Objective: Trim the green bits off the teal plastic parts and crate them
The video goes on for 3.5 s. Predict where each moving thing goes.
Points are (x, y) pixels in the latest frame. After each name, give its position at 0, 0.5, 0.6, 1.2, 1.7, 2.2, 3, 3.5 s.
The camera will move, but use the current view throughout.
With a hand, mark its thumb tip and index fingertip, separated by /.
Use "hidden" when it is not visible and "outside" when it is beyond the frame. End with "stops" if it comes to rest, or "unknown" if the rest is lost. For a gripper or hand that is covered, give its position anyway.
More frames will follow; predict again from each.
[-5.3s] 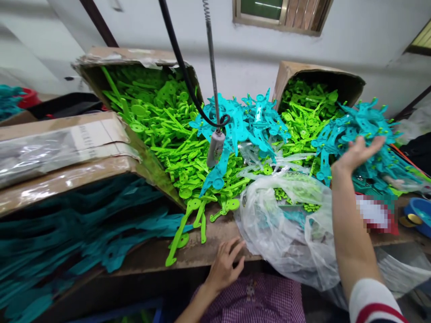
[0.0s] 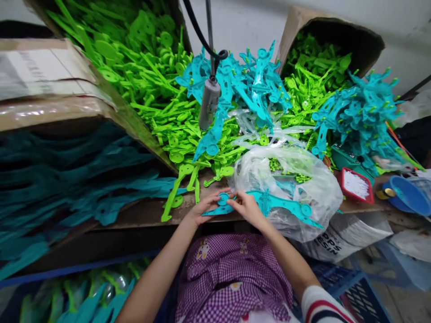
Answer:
teal bow-shaped plastic part: (265, 202) (263, 204) (262, 203) (261, 203) (257, 199) (253, 207) (250, 200) (250, 201)
left hand: (222, 199)/(230, 189) (221, 199)/(229, 190) (221, 199)/(229, 190) (224, 199)/(230, 192) (215, 201)/(218, 192) (240, 207)/(244, 196) (277, 211)/(280, 199) (277, 211)/(280, 199)
right hand: (229, 202)/(229, 201) (223, 208)/(222, 207) (224, 208)/(222, 206) (221, 211)/(221, 210) (264, 175)/(260, 172) (284, 170)/(285, 171) (303, 218)/(300, 213) (297, 218)/(293, 212)

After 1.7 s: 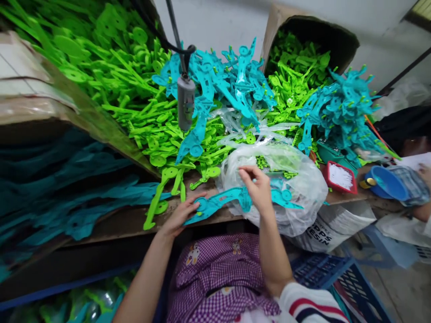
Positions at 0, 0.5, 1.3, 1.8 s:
teal bow-shaped plastic part: (244, 198) (238, 206) (237, 200) (238, 201)
left hand: (199, 203)/(203, 194) (225, 207)/(228, 197) (265, 208)/(267, 196) (265, 208)/(268, 197)
right hand: (246, 173)/(242, 171) (271, 168)/(272, 168) (290, 213)/(288, 209) (285, 214)/(281, 208)

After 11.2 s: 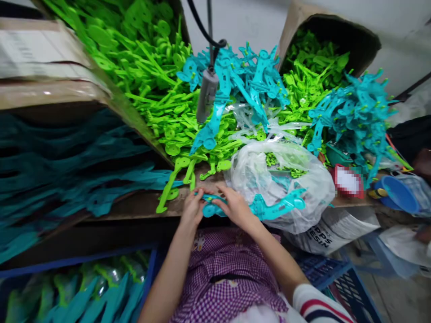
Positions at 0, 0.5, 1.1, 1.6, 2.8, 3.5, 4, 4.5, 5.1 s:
teal bow-shaped plastic part: (259, 207) (249, 206) (237, 205) (238, 202) (238, 202) (361, 130) (372, 101) (362, 99) hidden
teal bow-shaped plastic part: (221, 100) (221, 100) (221, 100) (221, 100) (221, 100) (221, 100) (221, 100) (221, 100) (231, 94)
right hand: (215, 199)/(213, 187) (284, 171)/(282, 169) (284, 166)/(285, 166) (285, 195)/(279, 192) (280, 197)/(273, 190) (357, 208)/(348, 207) (382, 113)/(392, 108) (363, 117)/(388, 108) (280, 189)/(276, 180)

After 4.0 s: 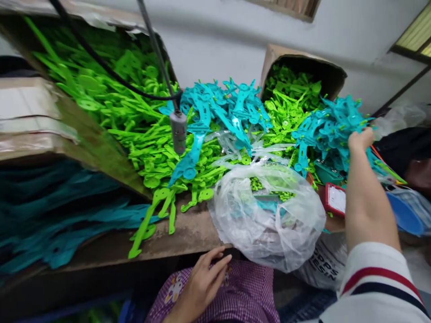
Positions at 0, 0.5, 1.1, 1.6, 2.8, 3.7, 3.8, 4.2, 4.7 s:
teal bow-shaped plastic part: (345, 123) (336, 121) hidden hidden hidden hidden hidden hidden hidden
teal bow-shaped plastic part: (199, 129) (199, 129) (208, 127) (250, 243) (241, 238) (236, 241) (237, 241) (239, 237) (237, 237)
left hand: (219, 270)/(230, 256) (203, 199)/(205, 186) (209, 149)/(211, 135) (232, 255)/(247, 248) (227, 251)/(236, 242) (226, 254)/(232, 246) (226, 254)/(231, 246) (224, 250)/(231, 240) (223, 247)/(228, 233)
right hand: (356, 134)/(365, 129) (340, 138)/(361, 129) (259, 224)/(254, 214) (264, 210)/(260, 205) (254, 191)/(254, 188) (192, 230)/(187, 231) (191, 231)/(187, 231) (186, 232)/(188, 231) (183, 239)/(184, 228)

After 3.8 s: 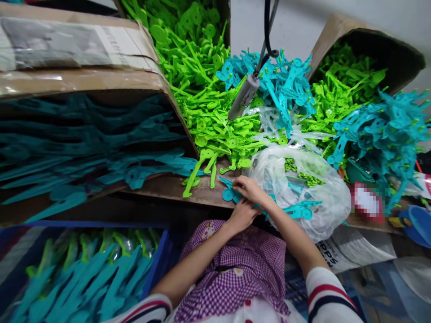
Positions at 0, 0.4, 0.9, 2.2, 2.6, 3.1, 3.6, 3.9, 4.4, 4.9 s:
teal bow-shaped plastic part: (269, 206) (270, 204) (271, 203) (264, 202) (262, 201) (263, 200) (261, 201) stops
left hand: (259, 214)/(264, 209) (257, 211)/(262, 205) (256, 208)/(261, 199) (290, 215)/(292, 206) (289, 213)/(291, 205) (289, 216)/(295, 206) (286, 214)/(291, 205) stops
right hand: (235, 187)/(232, 187) (230, 187)/(231, 187) (233, 191)/(232, 182) (290, 167)/(288, 167) (287, 171)/(287, 172) (302, 178)/(304, 178) (307, 205)/(306, 200) (308, 202)/(303, 200) (305, 202)/(303, 200) (302, 203)/(299, 200)

